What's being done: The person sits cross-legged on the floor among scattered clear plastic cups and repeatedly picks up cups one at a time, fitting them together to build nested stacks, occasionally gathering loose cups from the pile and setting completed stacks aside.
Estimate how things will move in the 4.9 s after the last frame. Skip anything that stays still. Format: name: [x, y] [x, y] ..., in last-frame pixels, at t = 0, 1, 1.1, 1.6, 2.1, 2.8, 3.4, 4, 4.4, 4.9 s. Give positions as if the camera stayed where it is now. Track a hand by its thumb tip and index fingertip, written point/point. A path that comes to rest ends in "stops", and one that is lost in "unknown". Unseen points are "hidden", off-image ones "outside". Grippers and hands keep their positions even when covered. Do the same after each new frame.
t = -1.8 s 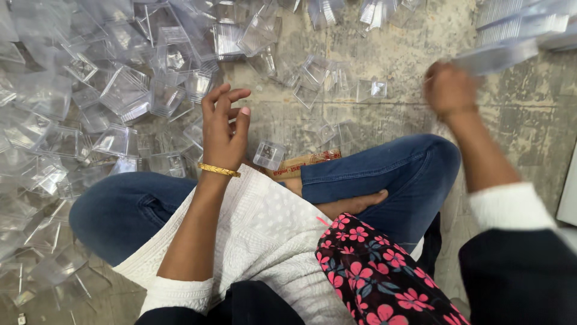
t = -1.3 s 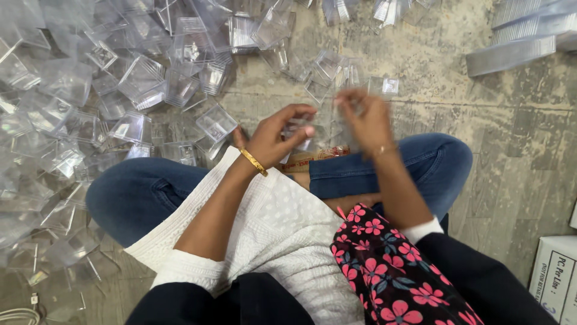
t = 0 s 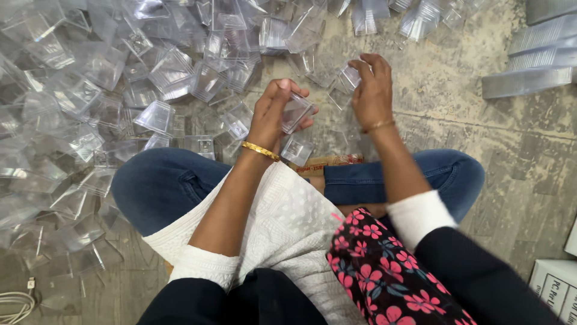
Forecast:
stack of clear plastic cups: [296, 113] [297, 115] [297, 116] [318, 142] [302, 138] [304, 132] [302, 133] [291, 109] [299, 112] [307, 132]
short stack of clear cups: [365, 18] [368, 39] [363, 58] [328, 128] hidden hidden hidden hidden hidden hidden
clear plastic cup: hidden hidden hidden [348, 68] [357, 79] hidden hidden hidden hidden hidden
short stack of clear cups: [419, 22] [419, 22] [419, 22] [419, 22] [419, 22] [419, 22] [411, 17] [346, 92] [352, 98] hidden
left hand: [284, 84]/[297, 90] [294, 95]/[298, 88] [294, 97]/[298, 91] [317, 124]/[311, 96] [309, 112]/[299, 108] [304, 103]/[295, 86] [297, 100]/[298, 99] [279, 74]/[284, 77] [292, 81]/[291, 80] [315, 102]/[312, 92]
right hand: [362, 85]/[352, 66] [381, 33]/[382, 26] [386, 44]/[389, 41] [331, 113]/[321, 108] [366, 69]/[363, 69] [329, 91]/[324, 87] [381, 29]/outside [348, 109]/[346, 94] [371, 87]/[372, 84] [369, 95]/[365, 93]

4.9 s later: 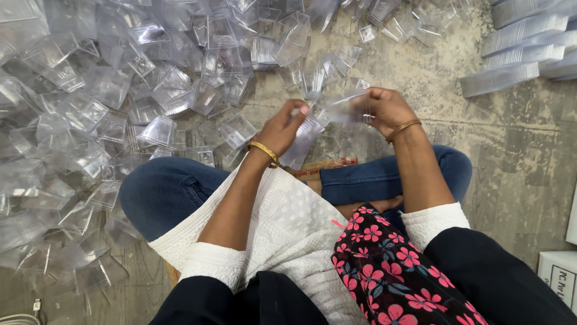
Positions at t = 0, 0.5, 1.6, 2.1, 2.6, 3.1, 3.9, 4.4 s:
stack of clear plastic cups: [302, 141] [286, 126] [308, 164] [237, 136] [292, 159] [281, 150] [276, 136] [278, 139]
short stack of clear cups: [312, 83] [310, 81] [332, 152] hidden hidden hidden hidden hidden
clear plastic cup: hidden hidden hidden [304, 149] [316, 131] hidden hidden hidden
left hand: [307, 111]/[304, 104] [280, 94]/[281, 95] [324, 148]/[322, 132] [240, 85]/[237, 73] [313, 130]/[316, 103] [295, 109]/[291, 91] [265, 85]/[280, 85] [279, 94]/[279, 90]
right hand: [358, 103]/[354, 102] [317, 77]/[314, 63] [340, 149]/[331, 131] [313, 160]/[319, 136] [334, 127]/[325, 114] [329, 96]/[329, 92] [305, 137]/[298, 127] [328, 94]/[329, 96]

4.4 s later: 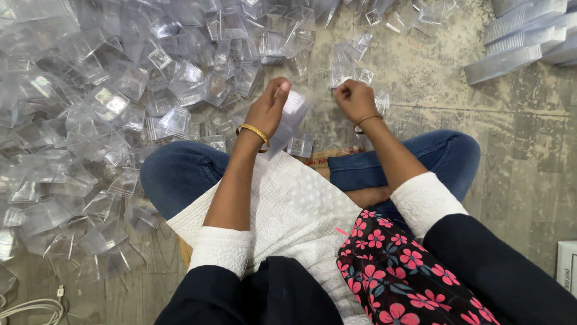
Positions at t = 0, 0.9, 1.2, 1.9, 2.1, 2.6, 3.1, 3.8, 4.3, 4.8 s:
stack of clear plastic cups: [286, 122] [293, 90] [283, 97] [448, 107] [493, 83] [524, 63] stops
clear plastic cup: hidden hidden hidden hidden hidden [368, 108] [544, 149] hidden hidden hidden
left hand: [285, 87]/[286, 84] [255, 76]/[260, 55] [239, 78]/[268, 58] [296, 113]/[300, 106] [299, 123]/[304, 117] [281, 151]/[293, 143] [283, 107]/[286, 99] [314, 48]/[321, 29] outside [149, 4]/outside
right hand: [333, 88]/[334, 90] [296, 140]/[314, 101] [294, 147]/[313, 98] [420, 113]/[409, 101] [444, 94]/[455, 80] [367, 124]/[370, 91] [519, 156]/[565, 147] [453, 111]/[469, 98] [330, 93]/[332, 85] [346, 95]/[347, 83]

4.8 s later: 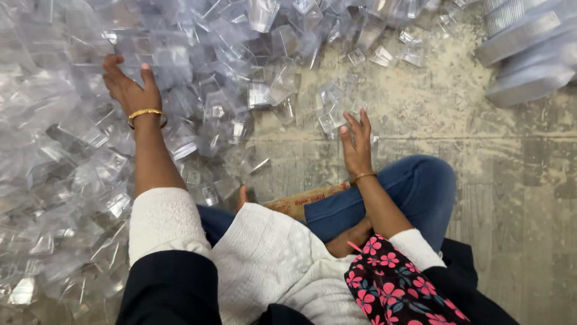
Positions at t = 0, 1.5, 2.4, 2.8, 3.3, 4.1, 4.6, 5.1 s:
stack of clear plastic cups: hidden [319, 150] [320, 151] [319, 158] [303, 142] [312, 139] [292, 134] [334, 131]
left hand: [149, 63]/[114, 46] [269, 119]/[270, 108] [281, 135]/[286, 123] [327, 181]/[327, 139] [311, 157]/[303, 115] [288, 129]/[305, 122] [287, 129]/[301, 122] [323, 168]/[332, 130]
right hand: [342, 127]/[344, 114] [324, 144]/[324, 132] [334, 136]/[334, 134] [328, 151]/[321, 146] [318, 144]/[313, 134] [324, 145]/[311, 141] [346, 135]/[336, 132] [351, 132]/[345, 131]

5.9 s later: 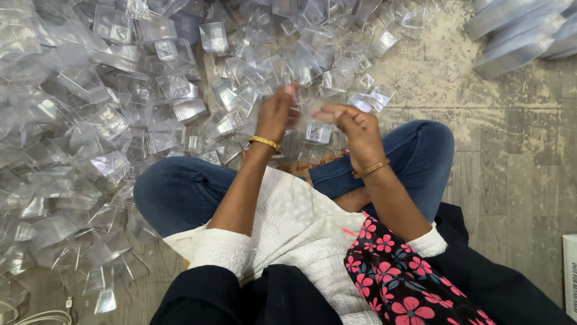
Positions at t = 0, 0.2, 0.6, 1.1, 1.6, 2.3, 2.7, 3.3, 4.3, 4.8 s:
stack of clear plastic cups: [302, 110] [312, 114] [316, 111] [297, 105] [337, 100] [305, 120] [310, 133] [293, 124] [286, 122] [309, 154]
clear plastic cup: [317, 132] [317, 132] [317, 132] [317, 132] [317, 132] [317, 132] [317, 132] [317, 132] [329, 129] [325, 140]
left hand: [292, 91]/[301, 88] [303, 98]/[315, 98] [308, 99]/[318, 99] [297, 87]/[299, 85] [330, 120]/[319, 78] [291, 91]/[311, 105] [321, 137]/[320, 114] [282, 94]/[295, 100] [294, 103]/[286, 100] [319, 137]/[318, 115]
right hand: [337, 112]/[323, 108] [337, 113]/[322, 111] [337, 115]/[321, 114] [354, 105]/[339, 102] [352, 102]/[340, 97] [319, 139]/[312, 114] [320, 132]/[313, 123] [383, 88]/[383, 80] [340, 123]/[338, 123] [326, 134]/[323, 136]

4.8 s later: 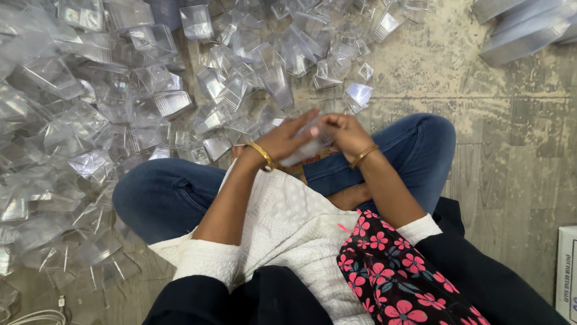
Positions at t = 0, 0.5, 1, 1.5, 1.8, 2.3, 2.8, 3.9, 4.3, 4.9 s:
stack of clear plastic cups: [304, 146] [286, 127] [281, 123] [259, 120] [255, 115] [282, 123] [274, 120] [274, 117] [274, 118] [296, 125]
clear plastic cup: [328, 74] [328, 74] [307, 81] hidden hidden hidden hidden hidden hidden hidden
clear plastic cup: hidden hidden hidden [307, 117] [305, 115] [305, 106] hidden hidden hidden hidden
short stack of clear cups: hidden hidden hidden [286, 45] [286, 45] [286, 45] [286, 45] [303, 66] [322, 75] [308, 100]
left hand: [314, 130]/[313, 106] [286, 93]/[283, 95] [279, 87]/[275, 98] [257, 83]/[249, 87] [253, 81]/[245, 85] [288, 101]/[283, 92] [269, 84]/[270, 94] [268, 80]/[268, 78] [273, 85]/[272, 82] [296, 97]/[302, 77]
right hand: [322, 125]/[319, 127] [369, 86]/[385, 78] [321, 73]/[331, 60] [307, 83]/[311, 76] [308, 120]/[309, 114] [322, 107]/[314, 105] [330, 29]/[323, 15] [319, 46]/[317, 42] [337, 61]/[333, 61] [311, 83]/[302, 83]

